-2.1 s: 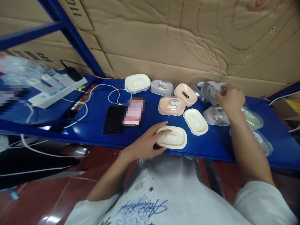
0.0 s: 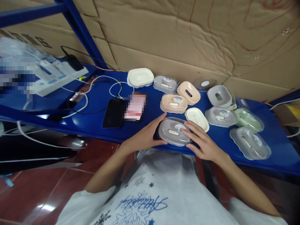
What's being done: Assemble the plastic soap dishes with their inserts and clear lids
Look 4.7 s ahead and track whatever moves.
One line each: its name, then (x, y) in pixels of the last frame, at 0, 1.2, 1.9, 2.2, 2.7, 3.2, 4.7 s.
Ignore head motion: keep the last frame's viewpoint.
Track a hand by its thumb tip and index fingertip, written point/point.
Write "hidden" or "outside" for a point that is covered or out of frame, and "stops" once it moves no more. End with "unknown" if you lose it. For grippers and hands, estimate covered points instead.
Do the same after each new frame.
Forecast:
grey slotted soap dish insert: (174, 133) (166, 81) (167, 77) stops
clear lid with sticker: (175, 130) (167, 77) (167, 73) stops
cream soap dish base: (141, 76) (141, 76) (144, 75) (139, 69) (171, 130) (166, 136) hidden
peach slotted soap dish insert: (188, 92) (188, 92) (192, 92) (190, 90) (190, 110) (172, 126) (173, 129)
clear lid with sticker: hidden hidden hidden hidden (186, 90) (186, 90) (175, 126)
left hand: (168, 145)/(167, 113) (164, 88)/(163, 69) (144, 87)/(142, 72) (140, 82)/(135, 69) (163, 143)/(168, 124) (165, 141)/(166, 114) (165, 139)/(169, 118)
right hand: (188, 144)/(184, 129) (192, 133)/(198, 115) (198, 105)/(195, 98) (195, 98)/(192, 96) (197, 118)/(196, 107) (183, 135)/(174, 128) (196, 126)/(192, 130)

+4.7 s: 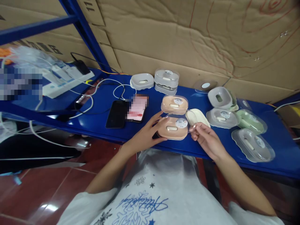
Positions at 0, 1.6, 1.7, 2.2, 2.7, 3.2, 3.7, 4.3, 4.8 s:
peach slotted soap dish insert: (172, 129) (187, 92) stops
clear lid with sticker: (175, 126) (189, 90) stops
cream soap dish base: (198, 118) (198, 118) (198, 118) (180, 125) (181, 126) (181, 126) hidden hidden hidden
grey slotted soap dish insert: (142, 81) (142, 81) (142, 81) (142, 79) (144, 81) (181, 118) (183, 122) (178, 121) (179, 122)
left hand: (166, 139)/(169, 118) (164, 136)/(169, 128) (165, 136)/(169, 129) (147, 95)/(149, 87) (139, 83)/(141, 82) (169, 123)/(174, 125) (140, 82)/(141, 79) (142, 87)/(139, 84) (164, 125)/(171, 118)
right hand: (196, 126)/(192, 131) (192, 95)/(191, 88) (196, 96)/(196, 94) (185, 137)/(180, 130) (198, 108)/(195, 105) (178, 133)/(173, 127) (183, 135)/(176, 129) (182, 135)/(176, 127) (201, 83)/(199, 77)

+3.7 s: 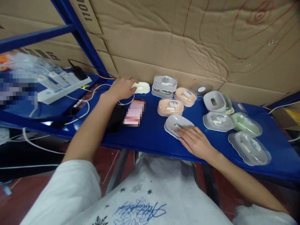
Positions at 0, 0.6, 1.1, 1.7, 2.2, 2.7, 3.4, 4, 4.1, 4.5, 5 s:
grey slotted soap dish insert: (179, 126) (175, 126) (176, 126) (176, 127) (178, 128) (176, 128) (194, 100) (185, 92) stops
clear lid with sticker: (201, 89) (201, 89) (199, 87) (191, 134) (179, 125) (177, 125) (195, 96) (186, 88) stops
cream soap dish base: (140, 88) (139, 87) (138, 88) (138, 88) (138, 88) (138, 88) (138, 88) (138, 88) (138, 88) (140, 88) (170, 126)
grey slotted soap dish insert: (215, 102) (215, 102) (215, 102) (215, 102) (215, 102) (215, 102) (204, 103) (199, 104) (200, 104) (203, 98) (200, 112)
left hand: (137, 88)/(138, 84) (139, 92)/(137, 89) (160, 130)/(168, 123) (175, 140)/(187, 122) (173, 133)/(178, 122) (168, 133)/(174, 122) (170, 134)/(175, 126) (170, 134)/(172, 130) (167, 128)/(170, 125) (138, 93)/(140, 89) (159, 131)/(165, 131)
right hand: (180, 139)/(173, 133) (179, 140)/(173, 132) (197, 87)/(194, 82) (202, 131)/(205, 134) (186, 138)/(183, 126) (183, 140)/(180, 127) (196, 111)/(201, 95) (198, 94)/(201, 92) (200, 100)/(203, 101) (202, 104)/(204, 104) (206, 129)/(205, 119)

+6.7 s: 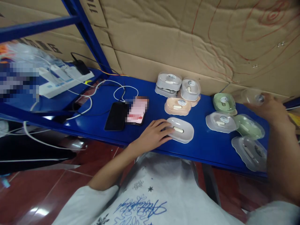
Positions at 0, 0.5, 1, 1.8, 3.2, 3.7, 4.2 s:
grey slotted soap dish insert: (179, 129) (180, 130) (181, 130) (187, 130) (207, 101) stops
clear lid with sticker: (251, 97) (230, 87) (182, 127) (188, 127) (208, 98) stops
left hand: (171, 138)/(174, 131) (171, 139)/(174, 130) (172, 139)/(175, 118) (172, 140)/(176, 123) (171, 139)/(173, 134) stops
right hand: (240, 104)/(262, 95) (224, 95)/(230, 80) (190, 142)/(188, 123) (191, 142)/(190, 126) (236, 134)/(238, 125) unknown

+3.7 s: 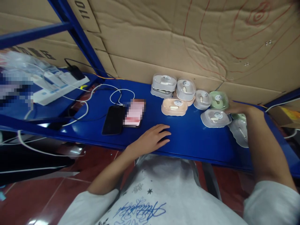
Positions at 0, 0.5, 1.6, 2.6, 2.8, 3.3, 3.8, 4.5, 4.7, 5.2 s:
green slotted soap dish insert: (218, 101) (218, 101) (219, 98) (188, 116) (187, 120) (181, 123) (181, 124) (183, 125) (180, 125) (179, 126)
clear lid with sticker: (218, 98) (218, 98) (217, 99) (217, 103) (217, 103) (217, 103) (206, 109) (185, 121) (184, 119) (180, 122)
left hand: (169, 141)/(171, 136) (169, 141)/(171, 136) (179, 135)/(181, 131) (179, 131)/(184, 123) (179, 133)/(182, 127) (174, 133)/(176, 128) (176, 133)/(177, 128) (181, 129)/(188, 117) (179, 131)/(186, 120) (175, 135)/(183, 120)

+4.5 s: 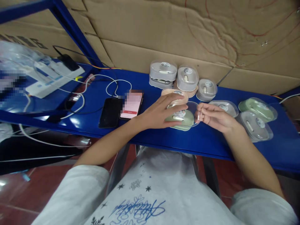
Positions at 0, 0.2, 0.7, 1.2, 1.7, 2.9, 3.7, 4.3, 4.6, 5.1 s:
clear lid with sticker: (184, 114) (183, 113) (178, 116) (177, 116) (173, 115) stops
left hand: (180, 123)/(188, 110) (178, 125)/(187, 113) (174, 129)/(183, 113) (174, 127)/(180, 110) (168, 126)/(175, 111) (174, 126)/(176, 111) (174, 126)/(178, 111) (173, 125)/(178, 112) (173, 125)/(175, 113) (176, 126)/(175, 114)
right hand: (199, 110)/(197, 113) (198, 109)/(196, 112) (192, 113)/(189, 102) (180, 129)/(180, 104) (179, 130)/(177, 107) (182, 124)/(178, 110) (180, 128)/(178, 107) (179, 128)/(176, 108) (180, 127)/(176, 108) (184, 120)/(178, 106)

